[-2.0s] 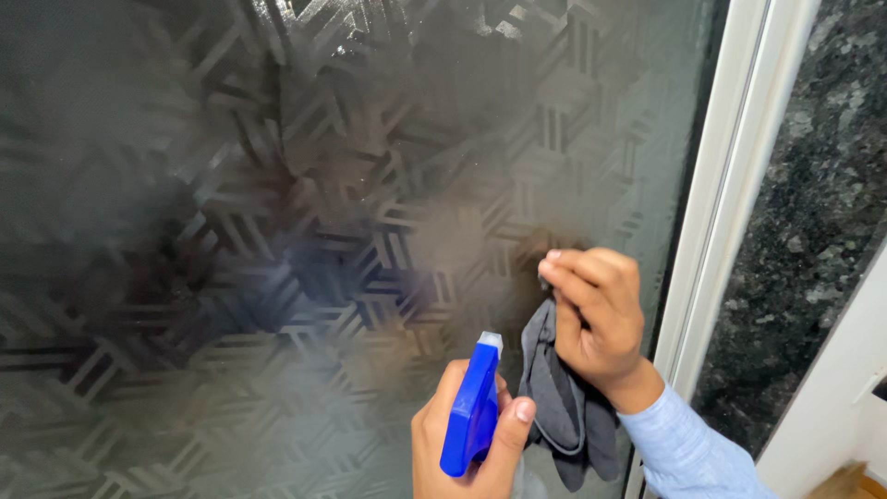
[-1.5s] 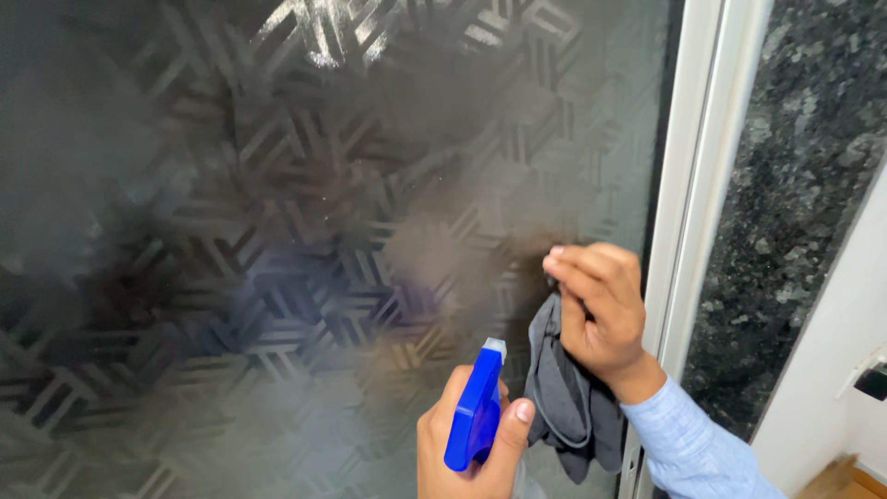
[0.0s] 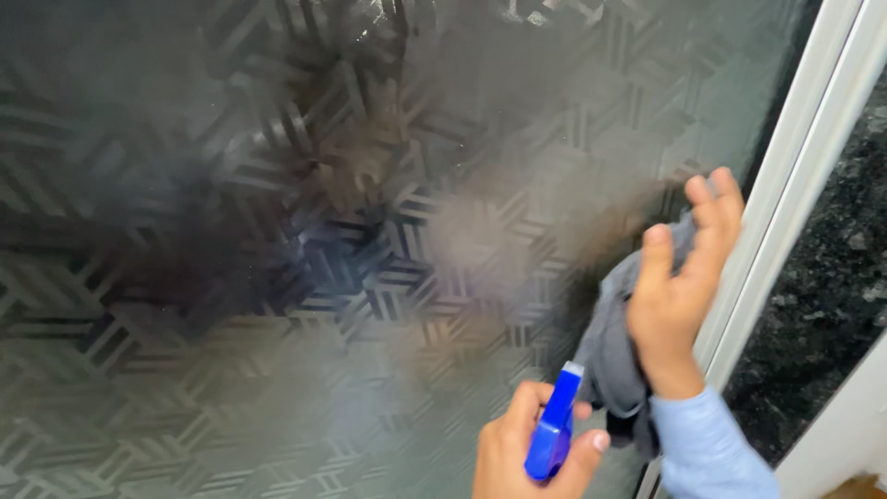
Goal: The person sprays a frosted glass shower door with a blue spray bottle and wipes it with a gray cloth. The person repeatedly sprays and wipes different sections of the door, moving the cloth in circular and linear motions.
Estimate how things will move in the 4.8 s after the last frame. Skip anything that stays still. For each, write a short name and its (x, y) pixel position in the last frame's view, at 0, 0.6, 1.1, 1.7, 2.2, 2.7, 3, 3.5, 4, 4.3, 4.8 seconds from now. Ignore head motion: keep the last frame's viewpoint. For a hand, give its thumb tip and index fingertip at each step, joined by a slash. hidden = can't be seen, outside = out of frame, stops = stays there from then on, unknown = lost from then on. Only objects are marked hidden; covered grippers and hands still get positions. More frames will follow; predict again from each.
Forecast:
spray bottle with blue trigger head: (552, 441) (554, 374) (487, 420) (492, 420) (462, 431) (466, 428) (476, 419) (466, 426) (419, 454) (410, 462) (411, 465)
gray cloth: (618, 340) (608, 298) (593, 303) (612, 290) (565, 281) (565, 286) (563, 296) (552, 312) (548, 306) (503, 314) (498, 336)
left hand: (596, 438)/(572, 417) (604, 368)/(592, 349) (540, 398)/(518, 376) (543, 400)/(521, 378) (512, 407)/(488, 384) (511, 403)/(488, 389) (519, 392)/(493, 391) (511, 397)/(475, 393) (469, 421)/(433, 410) (460, 430)/(423, 416) (463, 437)/(425, 419)
right hand: (655, 227)/(687, 189) (618, 334)/(646, 274) (573, 304)/(627, 244) (576, 287)/(619, 229) (529, 281)/(564, 226) (541, 280)/(573, 226) (539, 296)/(572, 243) (520, 311)/(531, 257) (536, 287)/(575, 234) (483, 315)/(503, 258) (503, 338)/(480, 293)

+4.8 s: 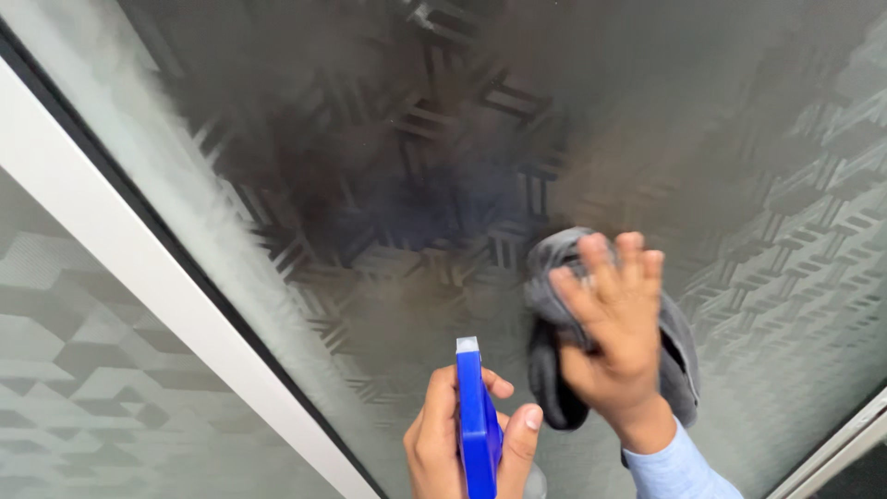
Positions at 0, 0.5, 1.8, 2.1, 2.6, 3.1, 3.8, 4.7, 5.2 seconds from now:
spray bottle with blue trigger head: (478, 430) (470, 426) (452, 461) (458, 442) (471, 426) (463, 425) (466, 408) (427, 430) (414, 446)
gray cloth: (575, 316) (585, 322) (575, 332) (602, 308) (616, 294) (582, 310) (549, 295) (566, 327) (559, 365)
left hand: (533, 410)/(493, 388) (526, 413)/(486, 385) (506, 450)/(479, 433) (514, 436)/(483, 416) (522, 413)/(490, 390) (515, 413)/(480, 380) (511, 403)/(483, 385) (474, 427)/(444, 404) (472, 452)/(437, 438)
right hand: (576, 320)/(563, 270) (541, 317)/(544, 268) (569, 322)/(568, 270) (591, 285)/(612, 232) (619, 260)/(645, 197) (585, 269)/(609, 214) (550, 288)/(536, 239) (572, 286)/(586, 235) (587, 328)/(599, 274)

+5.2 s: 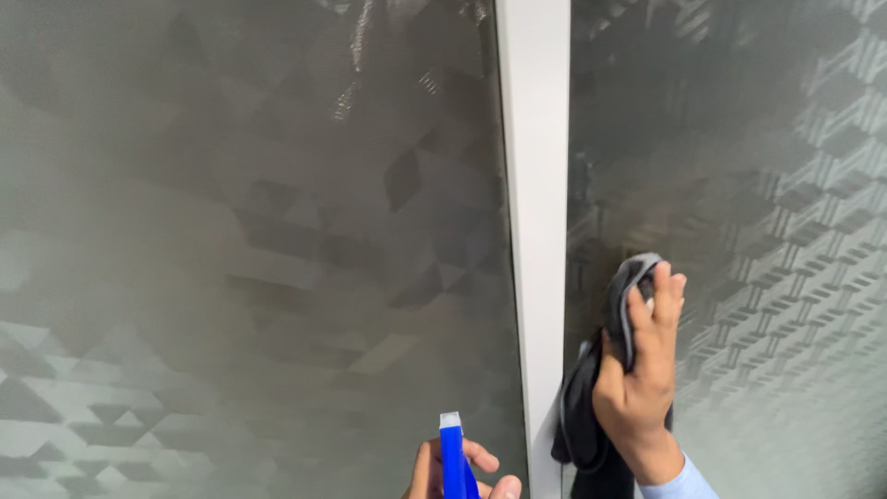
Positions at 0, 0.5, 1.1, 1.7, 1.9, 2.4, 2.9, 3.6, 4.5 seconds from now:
spray bottle with blue trigger head: (456, 466) outside outside outside outside outside outside outside (445, 471)
gray cloth: (599, 367) (526, 448) (506, 427) (463, 444) (427, 432) (398, 424) (362, 408) (347, 438) (421, 416)
left hand: (513, 465)/(477, 456) outside/(424, 468) outside outside outside outside/(375, 469) outside/(396, 497) outside (413, 462)/(433, 436)
right hand: (618, 333)/(629, 284) (544, 446)/(519, 398) (523, 408)/(498, 348) (499, 393)/(469, 346) (457, 361)/(421, 318) (394, 390)/(377, 342) (350, 394)/(329, 343) (356, 416)/(314, 375) (425, 430)/(450, 426)

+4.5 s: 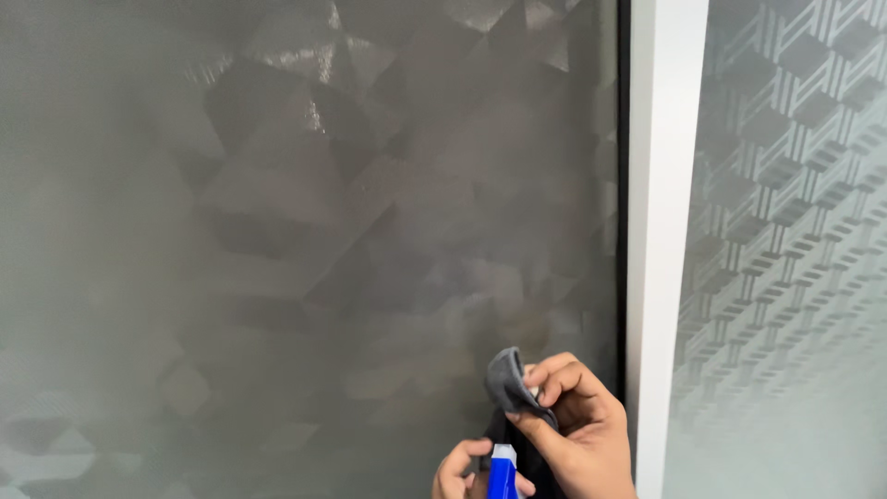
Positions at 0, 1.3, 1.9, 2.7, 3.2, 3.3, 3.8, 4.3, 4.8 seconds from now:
spray bottle with blue trigger head: (502, 477) (525, 455) (607, 464) (635, 467) (627, 466) (623, 469) (620, 477) (612, 433) (592, 469)
gray cloth: (516, 402) (449, 395) (463, 474) (462, 409) (419, 414) (410, 407) (434, 414) (466, 382) (412, 414)
left hand: (472, 470)/(485, 446) (589, 461)/(479, 402) (472, 438)/(396, 406) (523, 415)/(505, 360) (416, 364)/(354, 325) (446, 359)/(398, 313) (455, 371)/(421, 336) (505, 384)/(493, 348) (409, 354)/(359, 310)
right hand: (519, 415)/(545, 406) (539, 483)/(509, 422) (581, 479)/(557, 393) (582, 460)/(580, 459) (579, 463)/(577, 437) (574, 470)/(574, 445) (569, 477)/(565, 448) (565, 427)/(560, 397) (544, 470)/(539, 441)

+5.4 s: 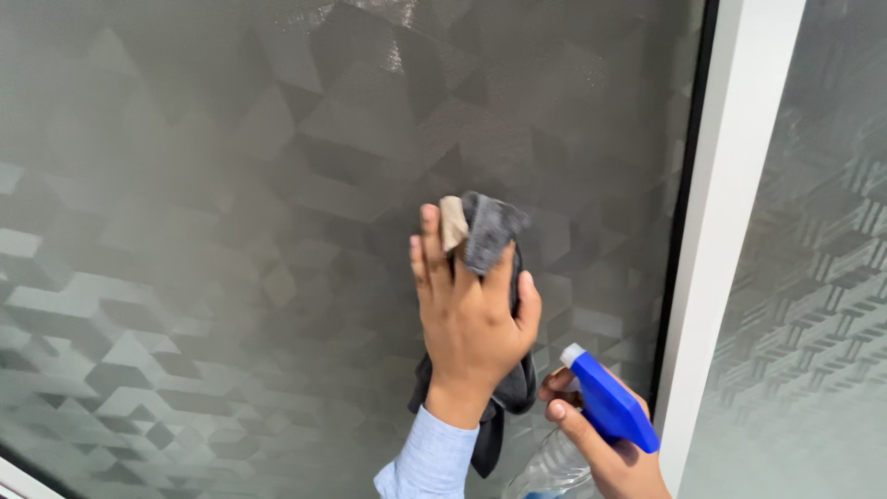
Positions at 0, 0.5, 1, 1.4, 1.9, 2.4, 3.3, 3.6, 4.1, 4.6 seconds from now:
spray bottle with blue trigger head: (599, 413) (586, 420) (590, 422) (604, 416) (602, 417) (627, 405) (711, 369) (716, 364) (714, 362) (673, 372)
gray cloth: (492, 284) (510, 353) (431, 335) (518, 303) (483, 335) (487, 347) (509, 378) (513, 365) (594, 323) (525, 363)
left hand: (524, 276)/(506, 235) (531, 345)/(526, 327) (402, 278)/(355, 246) (536, 317)/(527, 273) (492, 318)/(461, 286) (498, 330)/(463, 297) (492, 347)/(470, 319) (512, 339)/(483, 311) (613, 322)/(611, 301) (513, 325)/(487, 295)
right hand: (554, 408)/(558, 383) (541, 418)/(542, 395) (546, 419)/(548, 395) (560, 412)/(561, 388) (557, 412)/(559, 390) (581, 401)/(579, 377) (673, 364)/(664, 347) (675, 355)/(664, 345) (676, 356)/(661, 344) (634, 375)/(624, 341)

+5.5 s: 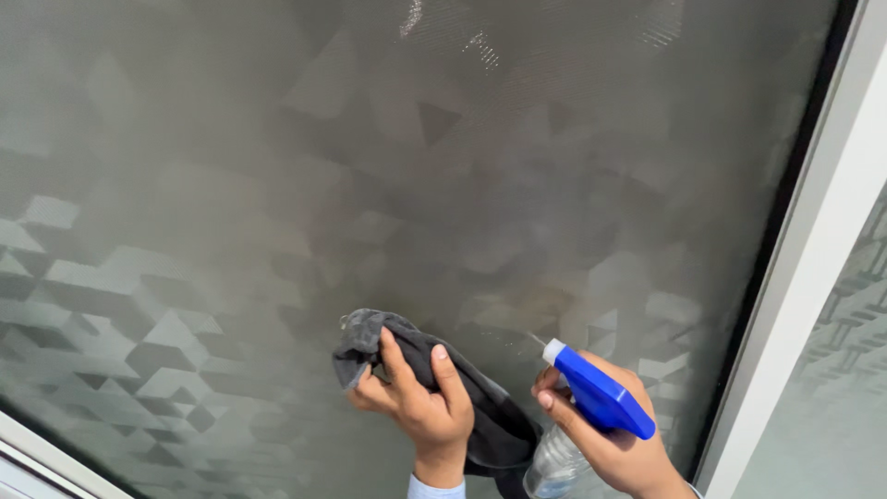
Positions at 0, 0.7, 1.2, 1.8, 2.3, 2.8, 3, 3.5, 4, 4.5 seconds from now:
spray bottle with blue trigger head: (590, 408) (674, 388) (654, 415) (667, 441) (621, 408) (595, 418) (563, 428) (488, 428) (453, 422) (460, 403)
gray cloth: (450, 388) (579, 321) (484, 389) (635, 267) (563, 340) (576, 334) (590, 341) (620, 362) (529, 358) (611, 314)
left hand: (441, 351)/(386, 330) (608, 330)/(601, 294) (453, 332)/(408, 309) (677, 287)/(649, 240) (572, 426)/(544, 380) (615, 449)/(583, 389) (595, 440)/(561, 402) (523, 415)/(500, 420) (486, 410)/(459, 379) (496, 400)/(478, 387)
right hand: (543, 401)/(546, 397) (622, 375)/(623, 354) (602, 410)/(606, 396) (619, 447)/(617, 390) (589, 401)/(593, 360) (556, 435)/(591, 362) (573, 489)/(593, 363) (611, 368)/(647, 337) (490, 364)/(508, 318) (606, 303)/(641, 280)

